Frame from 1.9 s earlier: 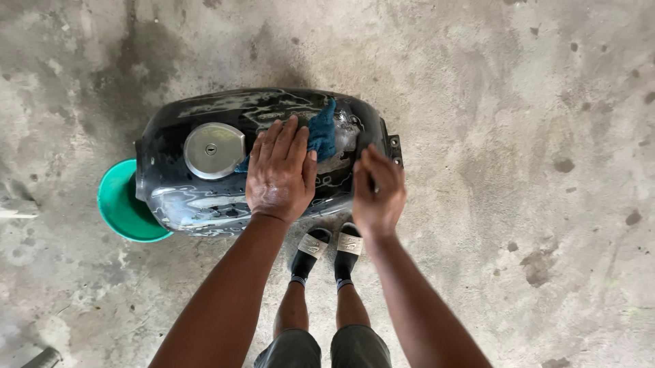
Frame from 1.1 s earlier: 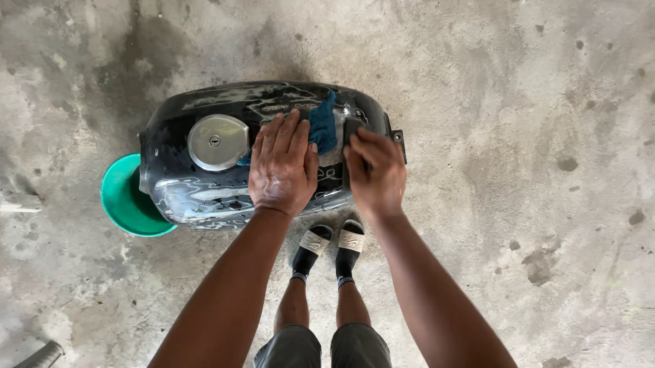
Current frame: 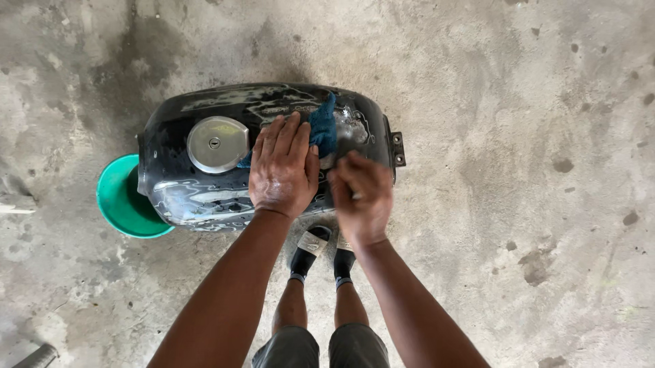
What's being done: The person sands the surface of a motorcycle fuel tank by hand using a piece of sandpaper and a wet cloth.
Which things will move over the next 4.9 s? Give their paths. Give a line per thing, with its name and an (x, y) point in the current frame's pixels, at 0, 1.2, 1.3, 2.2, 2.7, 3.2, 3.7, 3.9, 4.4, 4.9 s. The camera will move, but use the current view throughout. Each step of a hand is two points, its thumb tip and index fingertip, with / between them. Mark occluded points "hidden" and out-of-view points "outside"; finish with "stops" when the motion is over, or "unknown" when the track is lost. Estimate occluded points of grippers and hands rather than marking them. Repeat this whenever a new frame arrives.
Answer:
blue cloth: (318, 131) (320, 132) (319, 132) (316, 128) (307, 139) (301, 138) (302, 134) (303, 135) (304, 138) (301, 140)
folded gray sandpaper: (346, 172) (325, 199) (337, 174) (343, 179) (363, 180) (349, 179) (339, 175) (343, 174) (354, 165) (329, 182)
left hand: (311, 147)/(303, 122) (310, 149)/(303, 124) (311, 148)/(304, 123) (307, 149)/(300, 123) (301, 160)/(304, 134) (309, 163)/(294, 136) (303, 159)/(294, 134) (304, 160)/(296, 134) (316, 167)/(294, 132) (320, 174)/(292, 132)
right hand: (343, 168)/(348, 161) (330, 190)/(332, 188) (331, 183)/(336, 180) (330, 177)/(339, 174) (352, 202)/(375, 167) (333, 208)/(344, 169) (333, 195)/(361, 155) (327, 204)/(335, 166) (342, 190)/(362, 148) (301, 229)/(317, 183)

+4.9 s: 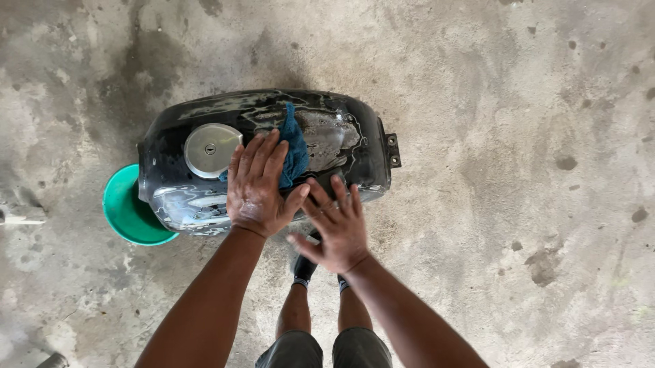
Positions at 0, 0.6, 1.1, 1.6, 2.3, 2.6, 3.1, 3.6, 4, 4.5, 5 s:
folded gray sandpaper: (320, 188) (347, 160) (320, 189) (321, 195) (344, 185) (367, 166) (333, 183) (336, 176) (328, 187) (360, 160) (350, 173)
left hand: (309, 181)/(284, 141) (312, 187)/(283, 142) (317, 191)/(287, 144) (312, 192)/(283, 146) (316, 192)/(284, 147) stops
right hand: (294, 235)/(309, 190) (334, 182)/(353, 149) (321, 205)/(332, 180) (298, 241)/(308, 198) (335, 205)/(362, 167) (352, 185)/(375, 156) (331, 199)/(357, 163) (310, 219)/(326, 175) (308, 220)/(314, 184) (342, 190)/(362, 154) (348, 187)/(375, 158)

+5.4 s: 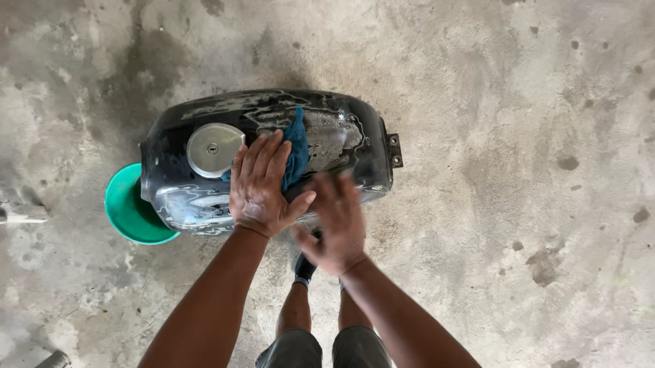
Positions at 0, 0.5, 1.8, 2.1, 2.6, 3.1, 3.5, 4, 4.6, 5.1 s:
blue cloth: (296, 149) (294, 150) (232, 199) (307, 189) (248, 223) (241, 242) (253, 267) (215, 225) (212, 219) (210, 213)
folded gray sandpaper: (312, 190) (332, 186) (382, 194) (348, 168) (295, 181) (236, 260) (215, 257) (227, 240) (269, 257) (264, 258)
left hand: (316, 192)/(284, 145) (314, 192)/(284, 144) (253, 213)/(238, 195) (330, 202)/(332, 179) (273, 241)/(250, 229) (282, 236)/(246, 244) (266, 256)/(234, 285) (271, 235)/(223, 252) (295, 255)/(271, 267) (292, 254)/(266, 269)
right hand: (318, 207)/(338, 169) (317, 220)/(322, 189) (390, 183)/(385, 195) (351, 174)/(359, 182) (303, 190)/(306, 175) (236, 256)/(214, 262) (241, 244)/(220, 261) (270, 216)/(245, 227) (211, 229)/(184, 252) (270, 237)/(227, 243)

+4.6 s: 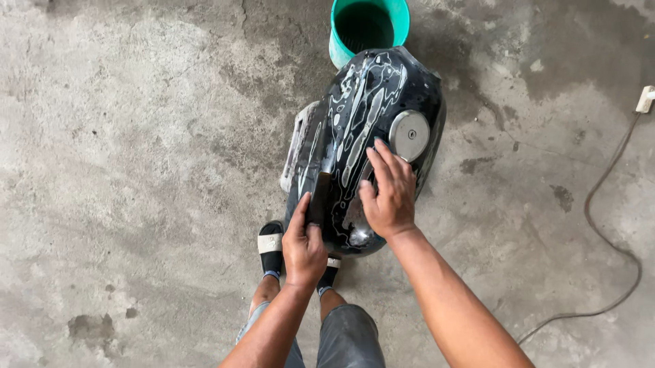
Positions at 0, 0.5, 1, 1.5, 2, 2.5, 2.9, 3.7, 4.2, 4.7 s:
blue cloth: (380, 182) (389, 191) (409, 164) (405, 194) (436, 200) (400, 185) (403, 180) (402, 178) (400, 179) (383, 171)
folded gray sandpaper: (319, 198) (322, 195) (323, 198) (325, 198) (335, 201) (352, 164) (355, 195) (353, 206) (348, 208) (341, 211)
left hand: (312, 223)/(309, 194) (315, 222)/(309, 189) (317, 226)/(313, 194) (321, 227)/(315, 195) (328, 229)/(322, 195) (363, 201)/(348, 167) (365, 241)/(349, 202) (371, 256)/(351, 216) (364, 256)/(349, 217) (359, 260)/(343, 220)
right hand: (375, 179)/(372, 148) (340, 215)/(355, 179) (351, 161)/(368, 125) (342, 220)/(373, 171) (363, 183)/(388, 143) (387, 181)/(395, 159) (389, 171)/(396, 148) (393, 173)/(396, 151) (392, 171)/(398, 150) (381, 165)/(398, 139)

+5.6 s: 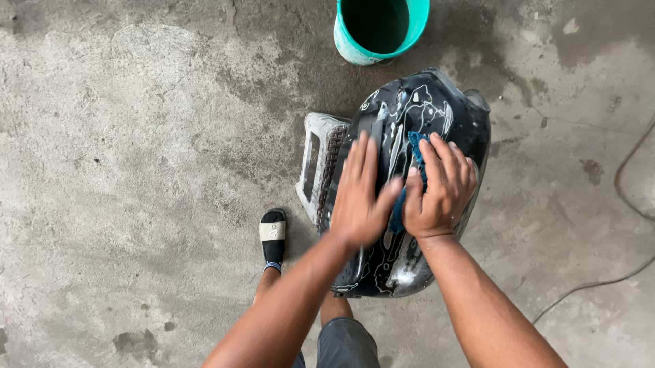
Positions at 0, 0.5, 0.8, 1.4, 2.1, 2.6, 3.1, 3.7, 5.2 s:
blue cloth: (412, 169) (417, 163) (419, 173) (413, 166) (403, 159) (403, 158) (407, 157) (402, 176) (397, 196)
folded gray sandpaper: (368, 133) (373, 139) (377, 194) (369, 170) (361, 184) (351, 190) (369, 203) (366, 229) (370, 210)
left hand: (399, 184)/(369, 141) (402, 196)/(370, 150) (409, 251)/(376, 199) (401, 223)/(367, 176) (396, 251)/(361, 196) (391, 250)/(352, 200) (402, 271)/(367, 213) (399, 287)/(366, 233) (406, 277)/(370, 221)
right hand: (414, 170)/(425, 142) (416, 168)/(427, 137) (421, 167)/(431, 135) (417, 162)/(427, 131) (409, 149)/(418, 117) (406, 152)/(414, 120) (412, 149)/(419, 119) (412, 164)/(416, 136) (403, 204)/(405, 193)

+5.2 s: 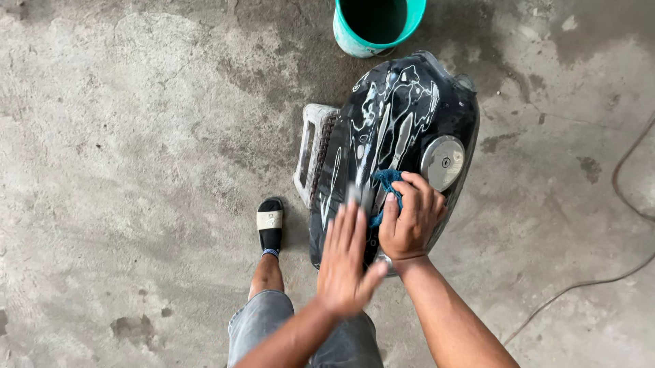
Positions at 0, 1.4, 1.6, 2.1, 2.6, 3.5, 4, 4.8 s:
blue cloth: (387, 188) (388, 176) (387, 183) (383, 178) (382, 180) (388, 145) (380, 140) (373, 148)
folded gray sandpaper: (358, 199) (368, 129) (358, 208) (352, 202) (352, 182) (362, 104) (350, 82) (346, 171)
left hand: (388, 266)/(358, 211) (396, 185)/(363, 141) (389, 272)/(357, 218) (386, 259)/(351, 209) (385, 238)/(350, 191) (391, 148)/(359, 109) (382, 136)/(347, 94) (374, 224)/(346, 174)
right hand: (392, 197)/(394, 185) (388, 195)/(393, 183) (389, 194)/(392, 180) (386, 190)/(390, 176) (385, 192)/(389, 177) (390, 159)/(394, 149) (378, 157)/(383, 143) (377, 154)/(382, 141)

